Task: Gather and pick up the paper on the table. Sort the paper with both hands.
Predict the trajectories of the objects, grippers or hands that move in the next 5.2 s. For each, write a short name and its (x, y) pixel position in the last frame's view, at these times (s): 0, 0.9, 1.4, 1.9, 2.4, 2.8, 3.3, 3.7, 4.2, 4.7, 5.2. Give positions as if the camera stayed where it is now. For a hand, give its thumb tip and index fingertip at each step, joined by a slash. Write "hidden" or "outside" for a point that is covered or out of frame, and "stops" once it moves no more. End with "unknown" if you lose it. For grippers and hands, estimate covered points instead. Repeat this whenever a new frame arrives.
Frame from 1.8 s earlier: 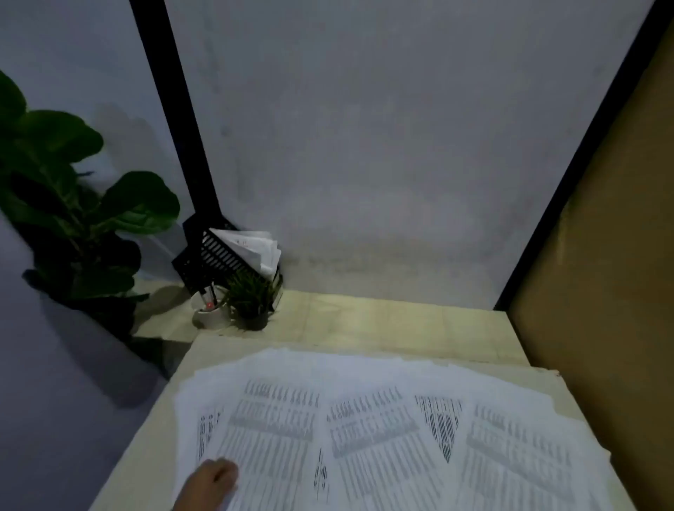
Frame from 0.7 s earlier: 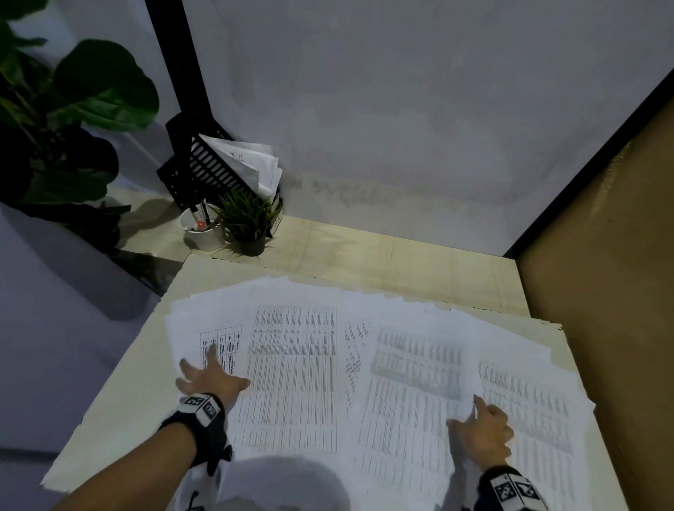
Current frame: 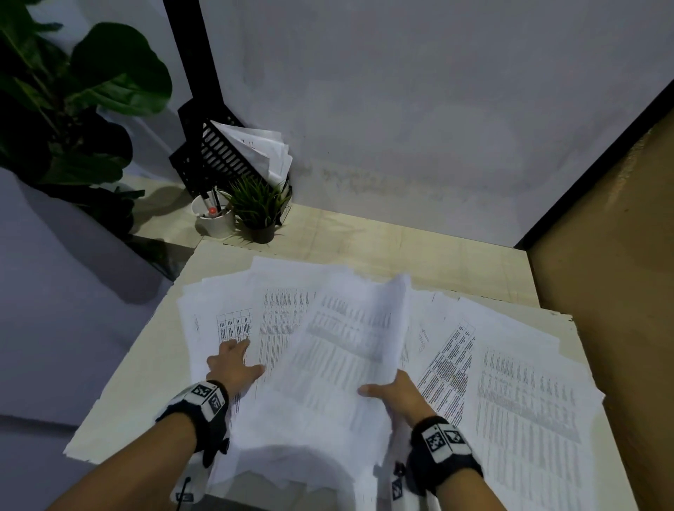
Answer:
stack of printed white paper sheets: (321, 369) (287, 360) (287, 355) (333, 332) (396, 270) (383, 343) (379, 327) (392, 331) (352, 334) (357, 325) (357, 319)
left hand: (264, 366)/(245, 341) (253, 370)/(237, 346) (257, 370)/(237, 356) (269, 335)/(249, 326) (332, 315)/(331, 274) (348, 334)/(348, 284) (347, 320)/(336, 288) (340, 339)/(329, 344) (310, 338)/(300, 356) (317, 332)/(309, 347) (315, 323)/(308, 337)
right hand: (362, 392)/(371, 380) (317, 368)/(334, 358) (312, 362)/(317, 356) (365, 366)/(371, 358) (418, 331)/(434, 302) (425, 330)/(433, 306) (411, 328)/(422, 314) (418, 335)/(416, 332) (537, 462)/(593, 483) (523, 444)/(579, 469) (570, 439)/(562, 441)

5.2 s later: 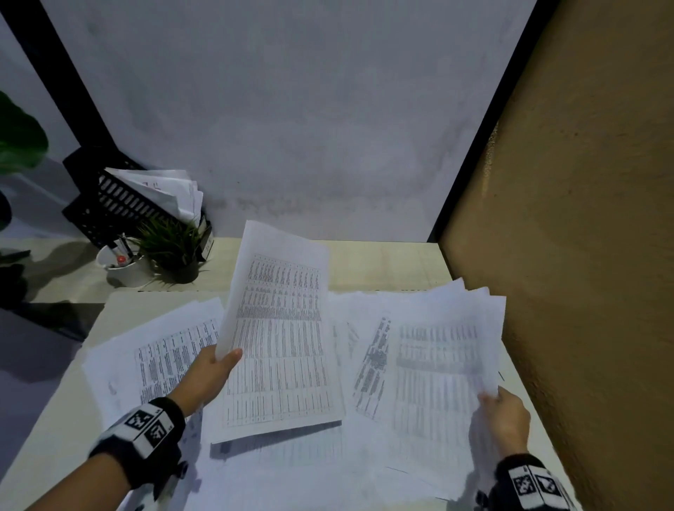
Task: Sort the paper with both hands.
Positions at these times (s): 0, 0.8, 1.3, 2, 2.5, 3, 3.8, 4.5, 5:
stack of printed white paper sheets: (278, 335) (285, 350) (304, 326) (361, 272) (325, 343) (310, 364) (303, 337) (184, 382) (198, 366)
left hand: (239, 349)/(234, 365) (245, 364)/(238, 380) (260, 344)/(259, 343) (298, 316)/(268, 259) (272, 338)/(273, 295) (257, 304)/(276, 290) (267, 376)/(259, 378) (139, 416)/(146, 425) (151, 399)/(162, 398)
right hand: (485, 397)/(481, 401) (530, 380)/(520, 398) (639, 304)/(628, 330) (403, 329)/(404, 309) (367, 340)/(378, 315) (390, 305)/(370, 305) (340, 345)/(337, 345) (326, 406)/(351, 392) (458, 410)/(489, 418)

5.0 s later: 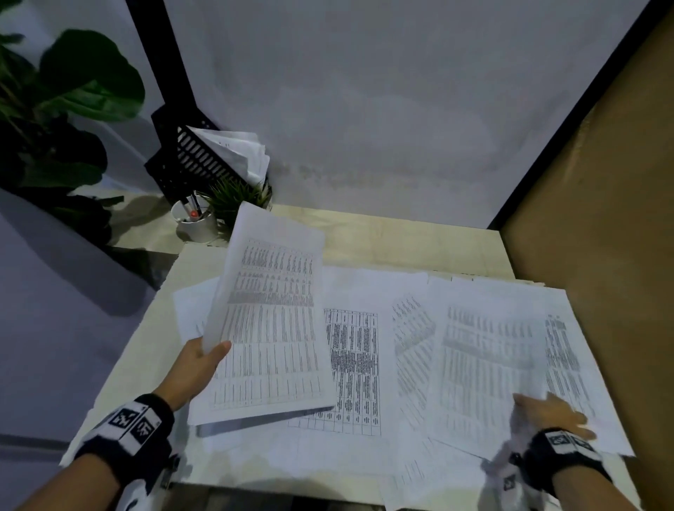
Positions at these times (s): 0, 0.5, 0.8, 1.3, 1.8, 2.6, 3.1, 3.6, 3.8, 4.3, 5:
stack of printed white paper sheets: (268, 318) (321, 316) (341, 315) (366, 309) (366, 311) (366, 301) (370, 297) (437, 270) (428, 267) (412, 275) (381, 306)
left hand: (228, 341)/(235, 343) (282, 336)/(286, 336) (303, 337)/(304, 333) (327, 332)/(323, 343) (328, 335)/(317, 349) (326, 324)/(320, 332) (329, 321)/(330, 316) (383, 292)/(381, 291) (367, 293)/(348, 238) (366, 306)/(349, 293) (345, 306)/(340, 274)
right hand: (513, 400)/(547, 413) (513, 384)/(531, 391) (565, 391)/(598, 395) (552, 392)/(607, 416) (512, 392)/(547, 395) (634, 333)/(625, 337) outside (524, 299)/(504, 301) (479, 302)/(486, 280) (435, 320)/(445, 303) (417, 306)/(424, 288)

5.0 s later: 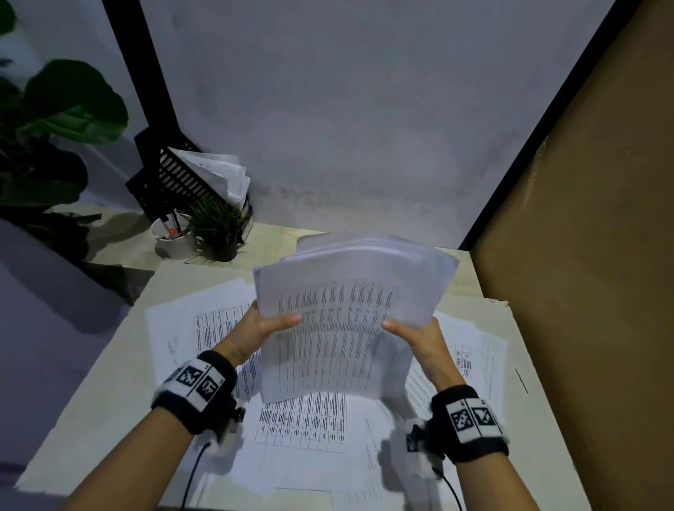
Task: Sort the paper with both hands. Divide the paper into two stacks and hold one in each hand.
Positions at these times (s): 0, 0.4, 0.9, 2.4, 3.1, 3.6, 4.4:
stack of printed white paper sheets: (342, 321) (333, 317) (330, 306) (322, 332) (319, 333) (382, 322) (385, 332)
left hand: (304, 321)/(305, 291) (290, 318)/(291, 281) (296, 292)/(296, 275) (285, 321)/(288, 293) (288, 334)/(286, 325) (210, 373)/(151, 364) (257, 398)/(233, 383)
right hand: (377, 322)/(384, 305) (385, 319)/(390, 292) (365, 295)/(371, 275) (371, 316)/(376, 303) (345, 351)/(348, 329) (408, 333)/(414, 337) (413, 342)/(421, 345)

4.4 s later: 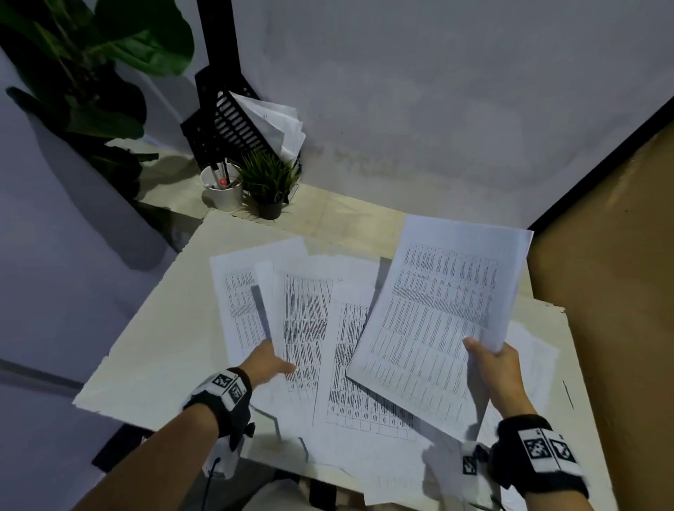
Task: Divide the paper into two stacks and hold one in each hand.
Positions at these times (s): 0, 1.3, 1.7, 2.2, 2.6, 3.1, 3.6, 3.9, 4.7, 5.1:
stack of printed white paper sheets: (436, 321) (393, 262) (392, 242) (391, 263) (396, 296) (386, 290) (378, 304) (369, 299) (382, 297) (430, 308)
left hand: (295, 364)/(271, 343) (337, 292)/(341, 285) (334, 280)/(343, 261) (356, 292)/(342, 264) (348, 303)/(347, 260) (351, 279)/(343, 243) (351, 281)/(351, 257) (339, 277)/(336, 256) (288, 322)/(269, 303) (261, 346)/(231, 323)
right hand: (467, 337)/(474, 341) (459, 305)/(454, 312) (468, 289)/(459, 264) (425, 302)/(435, 275) (463, 280)/(460, 245) (423, 290)/(437, 269) (375, 275)/(396, 205) (423, 250)/(439, 211) (409, 310)/(409, 322) (461, 326)/(464, 338)

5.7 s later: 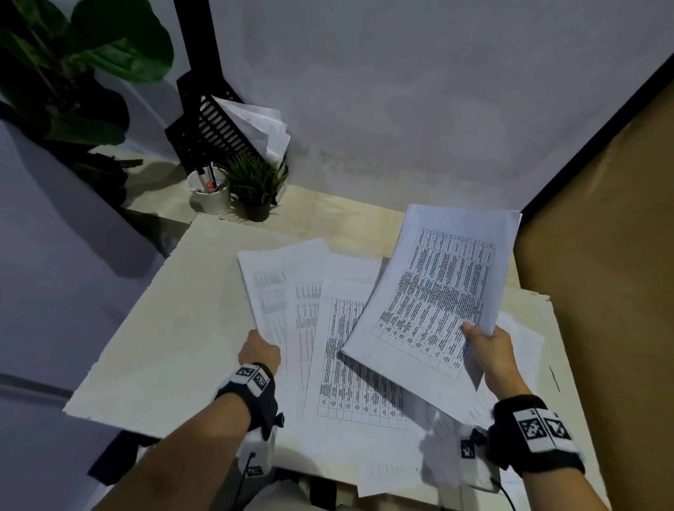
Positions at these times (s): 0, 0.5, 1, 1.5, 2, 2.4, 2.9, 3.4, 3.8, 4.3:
stack of printed white paper sheets: (436, 306) (446, 306) (428, 316) (356, 248) (381, 215) (382, 273) (382, 282) (379, 292) (369, 289) (335, 331)
left hand: (270, 351)/(251, 338) (310, 346)/(294, 339) (244, 275)/(250, 277) (281, 236)/(286, 225) (333, 246)/(328, 219) (347, 255)/(339, 233) (332, 201)/(351, 206) (343, 230)/(348, 213) (335, 262)/(334, 254) (308, 318)/(292, 330)
right hand: (465, 324)/(467, 335) (477, 327)/(479, 335) (463, 331)/(466, 341) (432, 264)/(420, 266) (427, 261)/(433, 244) (423, 263)/(433, 250) (477, 213)/(458, 231) (468, 243)/(462, 234) (404, 290)/(405, 286) (432, 339)/(439, 328)

